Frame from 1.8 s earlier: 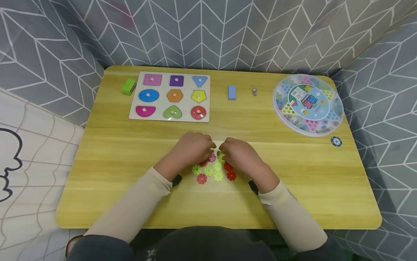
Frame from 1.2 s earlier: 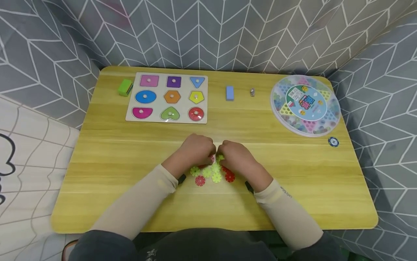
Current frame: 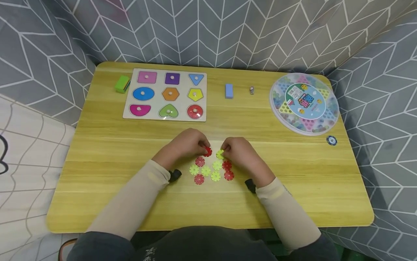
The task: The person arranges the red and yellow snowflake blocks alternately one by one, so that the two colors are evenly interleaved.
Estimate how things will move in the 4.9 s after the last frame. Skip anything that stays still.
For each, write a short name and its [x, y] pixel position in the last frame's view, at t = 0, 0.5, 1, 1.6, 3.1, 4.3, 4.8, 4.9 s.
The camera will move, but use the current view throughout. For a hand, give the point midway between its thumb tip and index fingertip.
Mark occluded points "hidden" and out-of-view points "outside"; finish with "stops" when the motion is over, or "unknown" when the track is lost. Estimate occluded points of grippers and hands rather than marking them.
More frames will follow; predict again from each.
red snowflake block: [207, 152] [206, 151] [197, 148] [160, 134] [148, 138] [148, 138] hidden hidden
yellow snowflake block: [220, 154] [221, 154] [216, 148] [186, 138] [159, 138] stops
left hand: [206, 151] [203, 150] [193, 145] [156, 132] [144, 135] [146, 134] [162, 137] [161, 136]
right hand: [221, 153] [223, 153] [218, 146] [187, 137] [161, 137] [163, 137] [202, 136] [205, 140]

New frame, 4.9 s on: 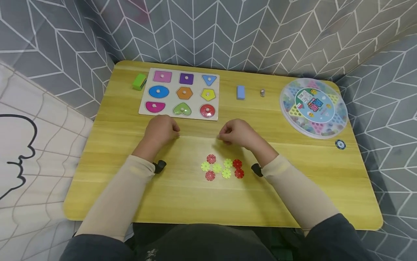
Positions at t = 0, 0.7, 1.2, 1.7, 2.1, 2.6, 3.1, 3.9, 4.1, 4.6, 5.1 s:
red snowflake block: [211, 159] [211, 159] [210, 158] [210, 158] [209, 156] [190, 135] [183, 134] stops
right hand: [218, 138] [216, 154] [207, 159] [208, 161] [208, 155] [190, 134] [183, 133] [184, 133] [185, 133] [213, 137] [226, 161]

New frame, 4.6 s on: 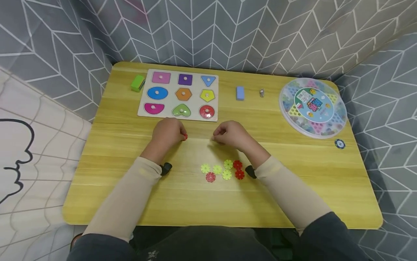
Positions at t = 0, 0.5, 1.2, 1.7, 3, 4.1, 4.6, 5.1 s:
yellow snowflake block: [228, 164] [228, 164] [227, 163] [226, 159] [193, 134] [191, 138] stops
right hand: [212, 138] [226, 162] [226, 164] [223, 161] [195, 133] [194, 136] [210, 132] [241, 161]

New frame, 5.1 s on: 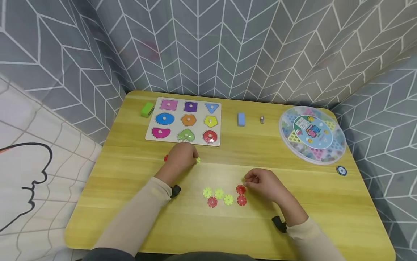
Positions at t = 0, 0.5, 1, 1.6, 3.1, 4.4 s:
red snowflake block: [241, 189] [240, 189] [240, 188] [242, 185] [205, 159] [205, 160]
right hand: [243, 182] [240, 188] [240, 190] [240, 187] [206, 158] [209, 158]

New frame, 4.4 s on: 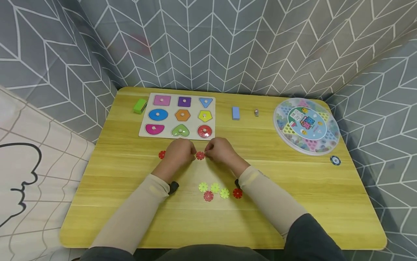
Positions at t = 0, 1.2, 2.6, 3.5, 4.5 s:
yellow snowflake block: [225, 193] [225, 192] [222, 157] [209, 154] hidden
left hand: [193, 155] [202, 156] [202, 156] [201, 156] [211, 157]
right hand: [204, 154] [223, 195] [223, 157] [212, 155] [236, 167]

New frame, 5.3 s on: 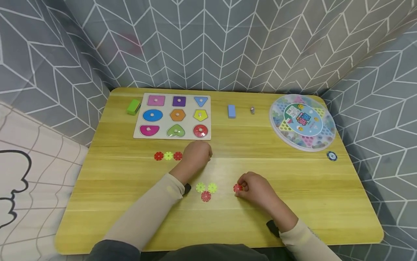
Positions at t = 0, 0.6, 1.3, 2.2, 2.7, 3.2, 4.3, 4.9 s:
red snowflake block: [238, 188] [236, 186] [226, 151] [215, 156] [215, 156] [215, 156] hidden hidden
right hand: [237, 191] [236, 185] [227, 150] [216, 155] [216, 155] [220, 157] [212, 189] [212, 190]

